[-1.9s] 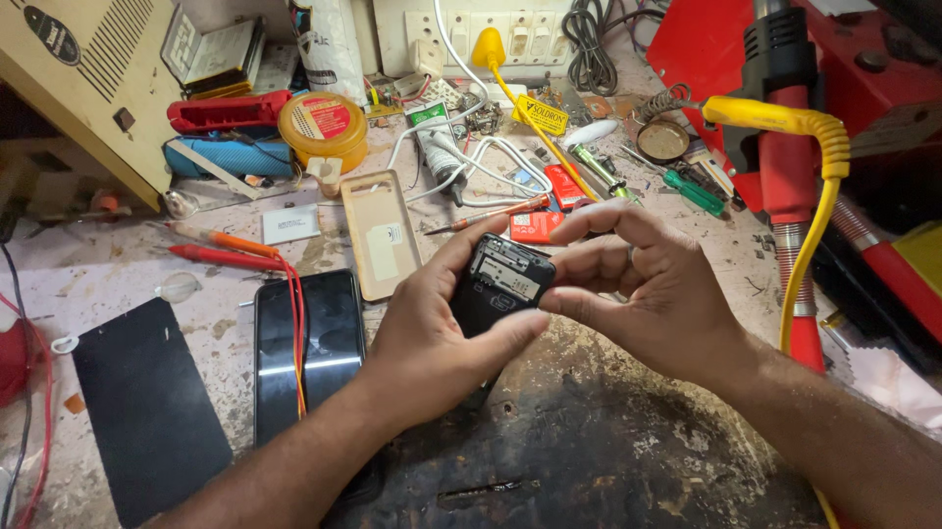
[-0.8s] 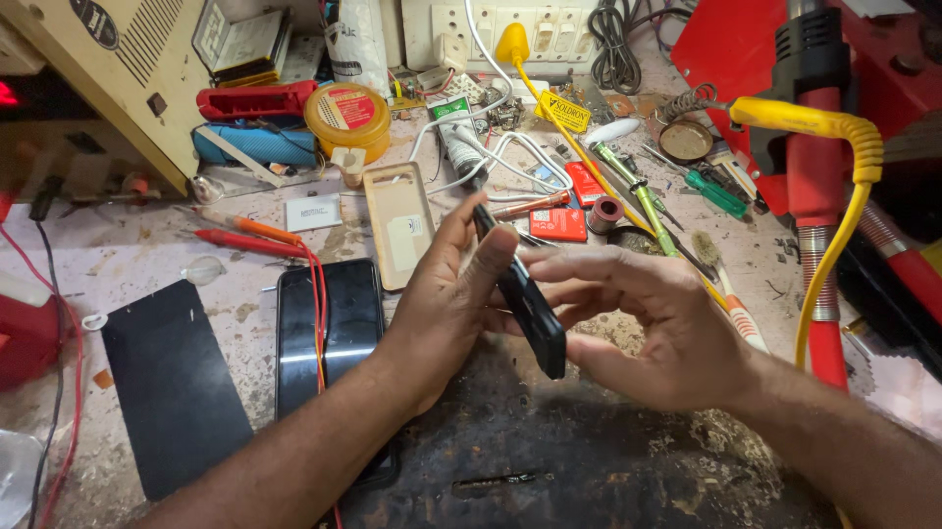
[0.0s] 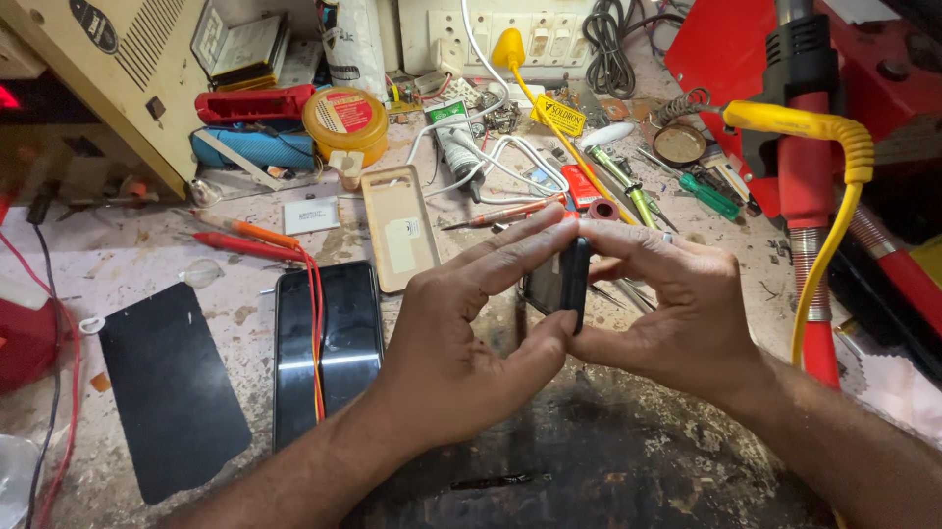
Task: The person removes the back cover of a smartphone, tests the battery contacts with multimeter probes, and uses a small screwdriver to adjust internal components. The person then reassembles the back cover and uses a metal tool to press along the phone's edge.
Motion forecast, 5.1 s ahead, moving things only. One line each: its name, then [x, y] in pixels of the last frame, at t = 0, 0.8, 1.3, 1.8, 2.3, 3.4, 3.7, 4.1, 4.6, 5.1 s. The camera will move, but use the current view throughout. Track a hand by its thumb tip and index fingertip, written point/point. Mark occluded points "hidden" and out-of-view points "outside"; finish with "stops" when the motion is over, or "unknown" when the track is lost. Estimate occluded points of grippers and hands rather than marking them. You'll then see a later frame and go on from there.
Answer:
black smartphone with white sticker: [561, 279] [553, 273] [560, 263] [488, 228] [456, 233] [496, 262] [461, 238] [473, 247] [513, 282] [543, 316]
long silver curved-tip tweezers: [634, 297] [634, 297] [634, 297] [634, 297] [634, 297] [683, 185] [675, 167] [725, 185] [745, 346] [745, 402]
left hand: [562, 329]/[572, 219] [550, 300]/[565, 231] [566, 317]/[558, 210] [518, 284]/[475, 182] [499, 262]/[438, 191] [521, 298]/[475, 231] [505, 271]/[448, 217] [517, 282]/[459, 224] [554, 327]/[510, 257] [556, 354]/[545, 280]
right hand: [564, 325]/[574, 222] [549, 319]/[560, 214] [566, 308]/[574, 205] [635, 223]/[631, 217] [631, 294]/[648, 286] [674, 210]/[669, 206] [659, 207]/[674, 168] [673, 215]/[673, 189] [617, 297]/[627, 266] [595, 327]/[615, 306]

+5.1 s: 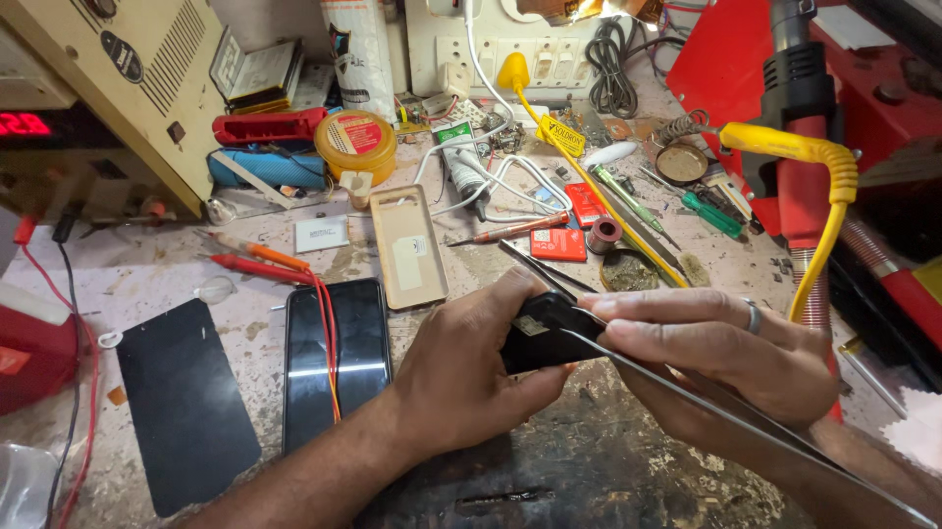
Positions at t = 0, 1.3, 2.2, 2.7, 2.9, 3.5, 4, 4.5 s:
black smartphone with white sticker: [548, 332] [530, 297] [515, 327] [527, 341] [528, 339] [501, 297] [531, 331] [524, 341]
long silver curved-tip tweezers: [743, 423] [693, 250] [734, 406] [752, 390] [745, 385] [757, 385] [691, 426] [660, 477]
left hand: [560, 369]/[549, 297] [528, 334]/[511, 248] [496, 322]/[509, 300] [519, 360]/[515, 325] [526, 364]/[516, 314] [501, 270]/[491, 240] [521, 307]/[527, 272] [517, 278]/[522, 296]
right hand: [598, 344]/[617, 324] [606, 258]/[593, 242] [621, 361]/[643, 350] [621, 347]/[646, 329] [612, 346]/[637, 325] [628, 342]/[644, 317] [586, 360]/[602, 339] [570, 381]/[585, 369]

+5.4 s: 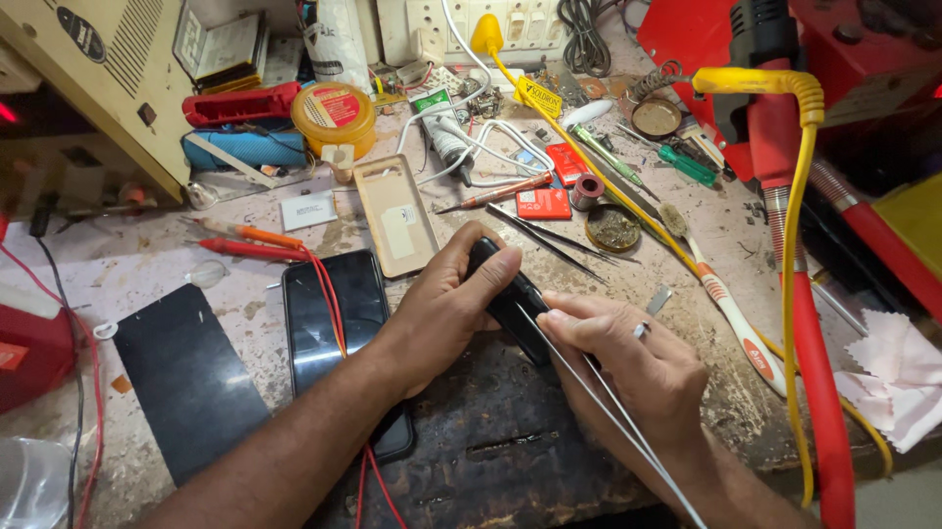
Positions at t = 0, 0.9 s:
black smartphone with white sticker: [514, 301] [527, 327]
long silver curved-tip tweezers: [618, 419] [666, 361]
left hand: [513, 252]/[513, 266] [504, 296]/[521, 259]

